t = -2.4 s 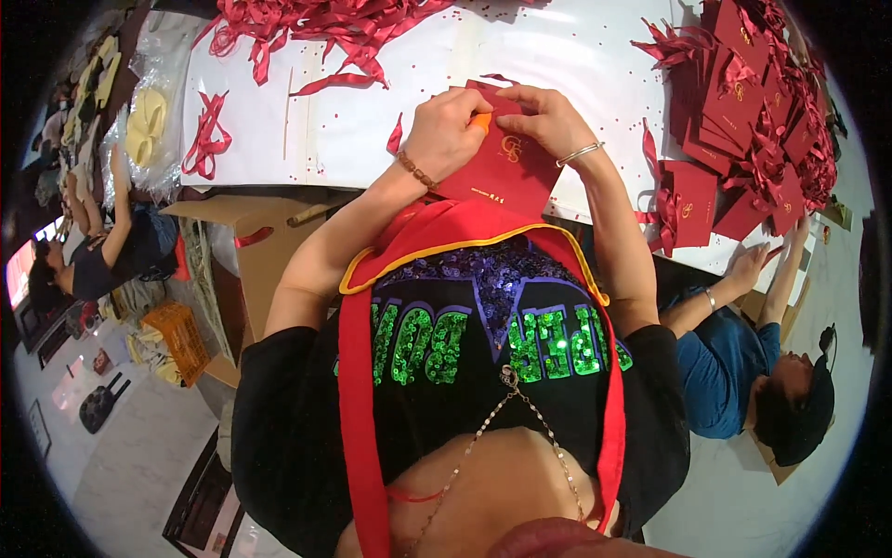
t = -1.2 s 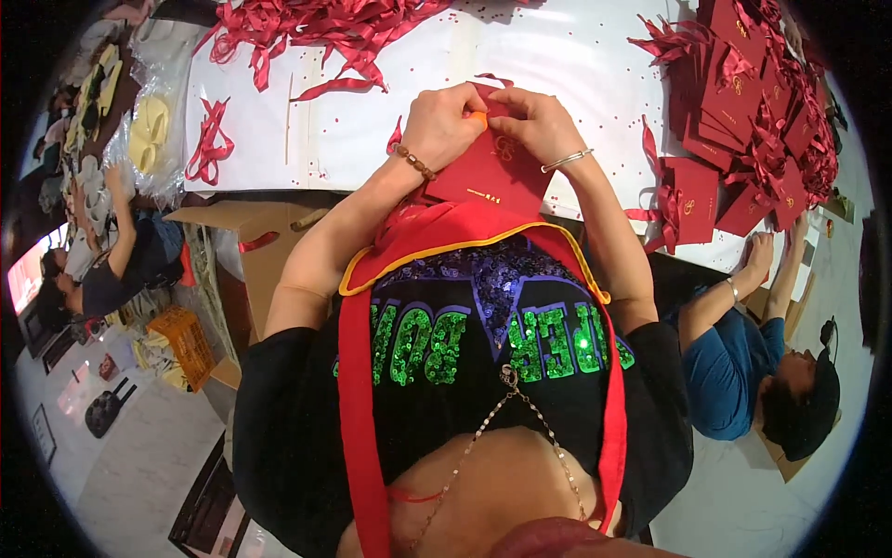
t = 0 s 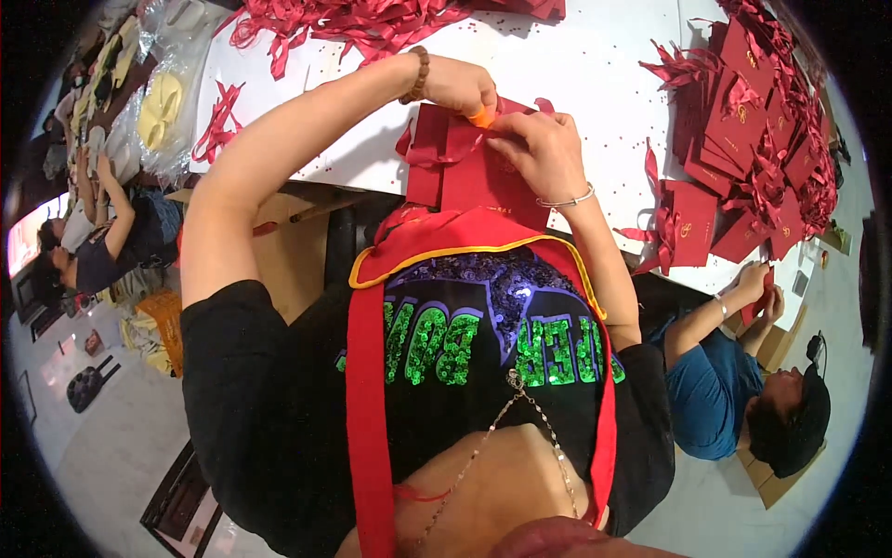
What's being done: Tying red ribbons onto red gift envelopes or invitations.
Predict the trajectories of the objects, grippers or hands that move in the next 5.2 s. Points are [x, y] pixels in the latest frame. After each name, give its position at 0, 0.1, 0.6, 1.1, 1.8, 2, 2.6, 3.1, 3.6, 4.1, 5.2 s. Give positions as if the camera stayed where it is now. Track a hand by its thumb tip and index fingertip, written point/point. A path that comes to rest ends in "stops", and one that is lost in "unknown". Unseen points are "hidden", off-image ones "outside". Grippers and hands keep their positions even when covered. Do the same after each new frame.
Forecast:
red paper gift bag with gold logo: [491, 167] [490, 167] [497, 167] [493, 167] [475, 165] [478, 166] [497, 173] [499, 175] [498, 175] [498, 175] [465, 174]
red satin ribbon: [439, 153] [439, 151] [437, 142] [441, 141] [441, 155] [437, 160] [498, 102] [501, 101] [500, 101] [496, 100] [452, 146]
left hand: [478, 124]/[466, 124] [485, 118]/[477, 120] [402, 65]/[396, 65] [392, 109]/[387, 111] [465, 98]/[461, 92] [470, 117]/[460, 115] [496, 138]/[507, 127] [502, 137]/[506, 130] [503, 139]/[513, 119] [507, 140]/[513, 127] [500, 132]/[495, 136]
right hand: [496, 143]/[499, 129] [498, 140]/[501, 127] [508, 133]/[514, 116] [505, 132]/[511, 116] [479, 127]/[487, 111] [503, 138]/[514, 120] [521, 147]/[528, 132] [519, 147]/[528, 132] [517, 145]/[523, 129] [522, 145]/[524, 134] [511, 156]/[512, 144]

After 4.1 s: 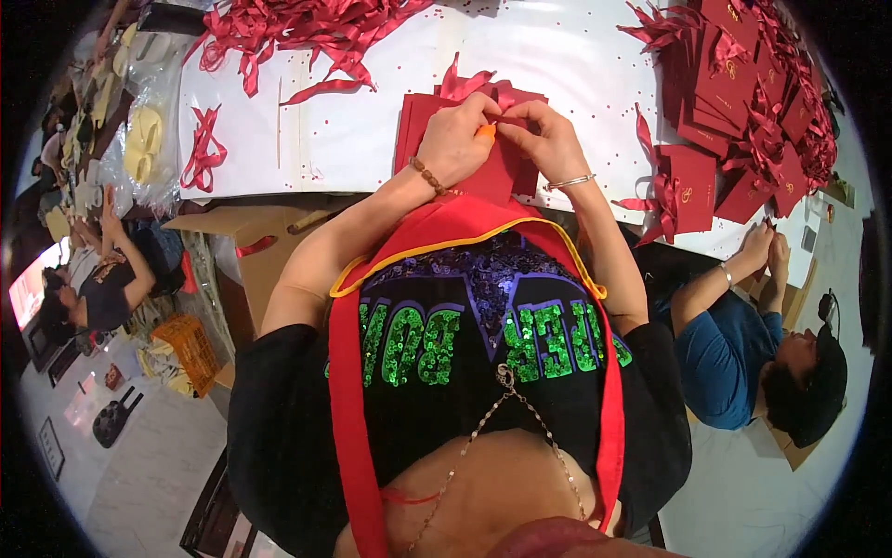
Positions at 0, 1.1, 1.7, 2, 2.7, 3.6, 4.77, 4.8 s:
red paper gift bag with gold logo: [484, 162] [450, 164] [447, 155] [446, 156] [451, 154] [431, 108] [261, 145] [261, 145]
red satin ribbon: [471, 85] [433, 138] [431, 132] [428, 134] [450, 116] [455, 60] [255, 114] [255, 114]
red satin ribbon: [328, 86] [328, 86] [328, 86] [328, 86] [328, 86] [328, 86] [337, 93] [343, 95]
left hand: [489, 124]/[493, 110] [480, 118]/[476, 122] [461, 59]/[458, 57] [475, 71]/[479, 75] [466, 9]/[459, 17] [396, 97]/[390, 72] [347, 101]/[344, 91] [350, 104]/[348, 95]
right hand: [505, 127]/[507, 115] [494, 141]/[494, 127] [500, 135]/[504, 122] [496, 137]/[497, 122] [475, 144]/[498, 83] [501, 69]/[509, 53] [487, 101]/[488, 90] [489, 102]/[489, 92]

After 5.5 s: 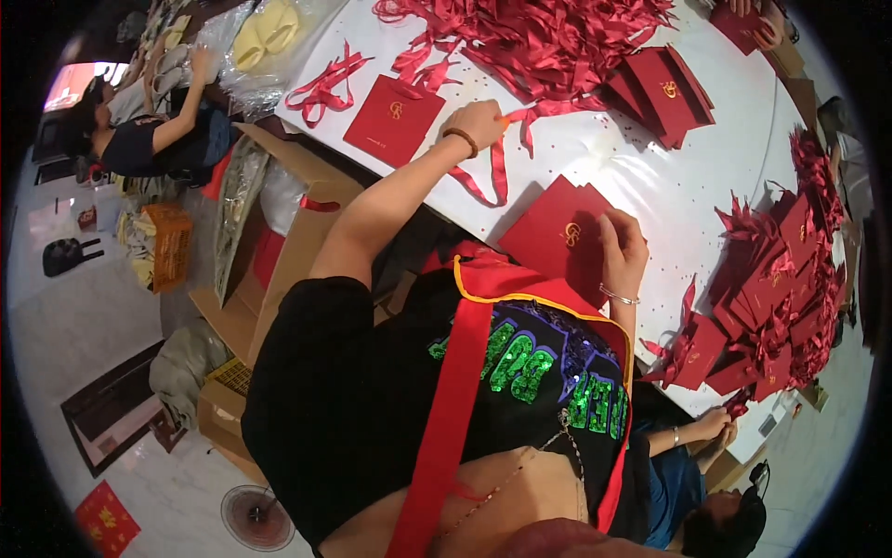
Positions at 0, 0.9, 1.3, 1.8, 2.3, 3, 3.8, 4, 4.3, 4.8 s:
red satin ribbon: [498, 170] [475, 166] [480, 165] [492, 173] [492, 170] [492, 167] [512, 189] [532, 198] [557, 210] [549, 211]
left hand: [506, 119]/[488, 115] [552, 178]/[555, 174] [557, 180]/[563, 171] [569, 198]/[569, 193] [570, 195]/[567, 189] [573, 203]/[579, 192] [569, 196]/[565, 195] [594, 175]/[587, 171] [568, 154]/[567, 148] [514, 225]/[529, 200]
right hand: [603, 220]/[605, 212] [583, 218]/[595, 207] [577, 204]/[581, 196] [576, 211]/[577, 195] [574, 210]/[577, 193] [577, 211]/[578, 195] [573, 218]/[583, 205] [572, 220]/[581, 205] [581, 215]/[590, 200] [579, 210]/[585, 194]

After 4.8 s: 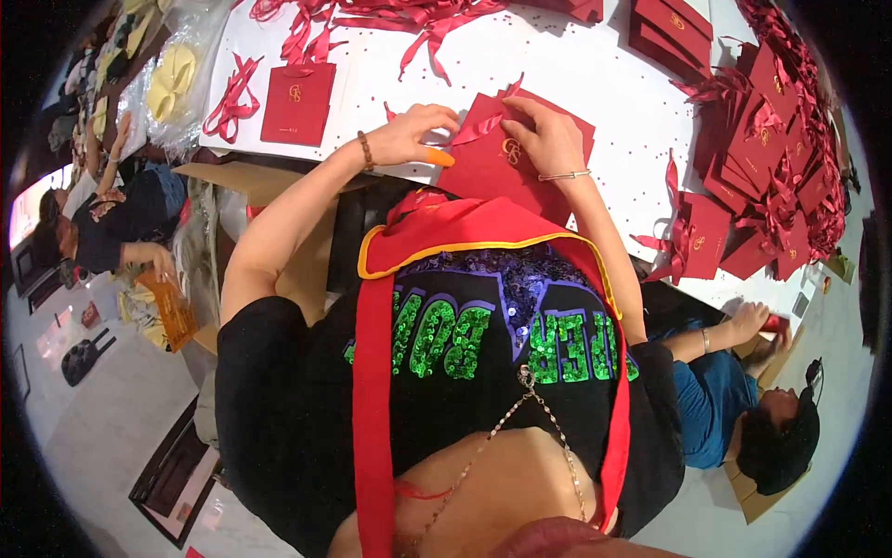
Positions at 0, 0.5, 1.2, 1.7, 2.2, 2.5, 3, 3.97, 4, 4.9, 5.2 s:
red paper gift bag with gold logo: [499, 159] [501, 159] [499, 159] [501, 163] [502, 168] [502, 167] [500, 169] [500, 170] [500, 170] [485, 166] [481, 162]
red satin ribbon: [471, 133] [434, 117] [522, 106] [534, 125] [509, 101] [441, 127] [437, 126] [436, 130] [436, 130] [492, 142] [473, 142]
left hand: [444, 160]/[454, 129] [346, 124]/[344, 115] [514, 109]/[520, 98] [528, 129]/[522, 117] [525, 136]/[537, 131] [526, 143]/[517, 139] [525, 151]/[511, 147] [526, 133]/[520, 133] [526, 132]/[519, 132] [524, 125]/[519, 127] [521, 121]/[518, 130]
right hand: [507, 120]/[510, 101] [509, 122]/[513, 103] [515, 133]/[529, 112] [545, 149]/[561, 135] [545, 146]/[554, 141] [543, 144]/[550, 137] [544, 136]/[549, 136] [540, 144]/[552, 130] [540, 144]/[552, 131] [539, 152]/[541, 136] [535, 149]/[538, 134]

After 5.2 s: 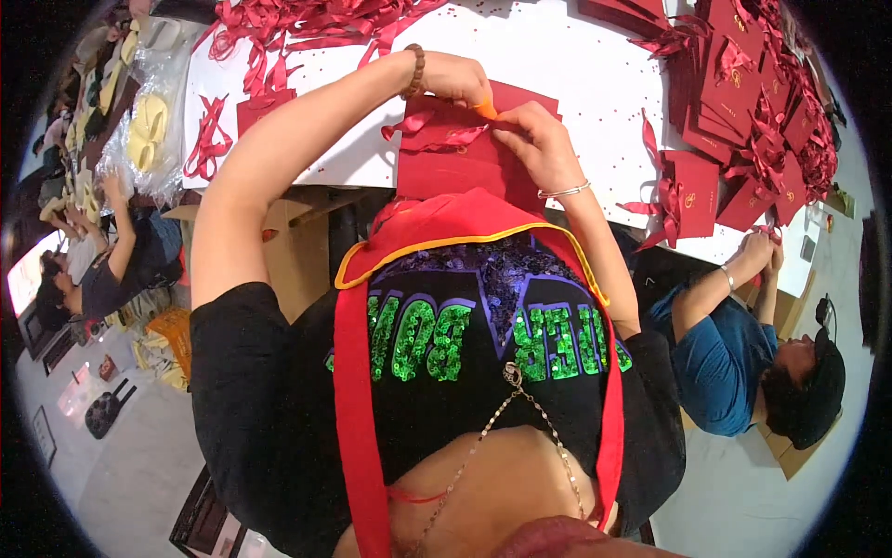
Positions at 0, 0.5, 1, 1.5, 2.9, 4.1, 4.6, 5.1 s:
red paper gift bag with gold logo: [450, 156] [453, 151] [449, 144] [466, 105] [498, 140] [501, 150] [495, 153] [493, 153]
red satin ribbon: [439, 138] [420, 132] [457, 116] [522, 68] [462, 73] [465, 66] [458, 67] [458, 67]
red satin ribbon: hidden hidden hidden [361, 53] [361, 53] [347, 138] [361, 137] [358, 136]
left hand: [482, 109]/[482, 119] [499, 75]/[494, 85] [485, 11]/[483, 18] [478, 85]/[494, 74] [352, 96]/[367, 78] [452, 99]/[455, 95] [473, 104]/[474, 97] [468, 106]/[469, 104]
right hand: [501, 133]/[501, 118] [502, 134]/[504, 121] [491, 151]/[499, 116] [527, 113]/[555, 79] [534, 94]/[545, 66] [502, 114]/[498, 92] [489, 117]/[485, 102] [485, 117]/[480, 104]

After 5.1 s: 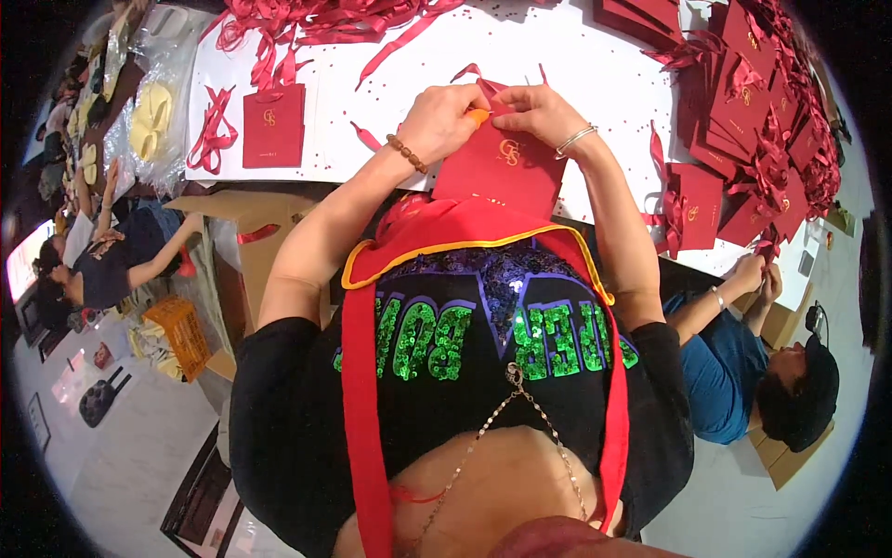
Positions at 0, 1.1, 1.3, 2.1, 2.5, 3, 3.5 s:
red satin ribbon: [471, 71] [474, 67] [473, 69] [474, 68] [475, 64] [492, 69] hidden
red satin ribbon: [369, 138] [371, 140] [370, 142] [381, 133] [468, 123] [444, 120] [454, 126]
left hand: [480, 112]/[480, 109] [487, 110]/[488, 106] [486, 112]/[487, 107] [488, 117]/[486, 101] [482, 105]/[478, 98] [478, 105]/[481, 113] [465, 104]/[464, 63]
right hand: [496, 123]/[491, 109] [502, 123]/[495, 106] [500, 125]/[493, 107] [501, 127]/[493, 105] [505, 127]/[512, 114] [492, 129]/[496, 114] [501, 120]/[502, 99]

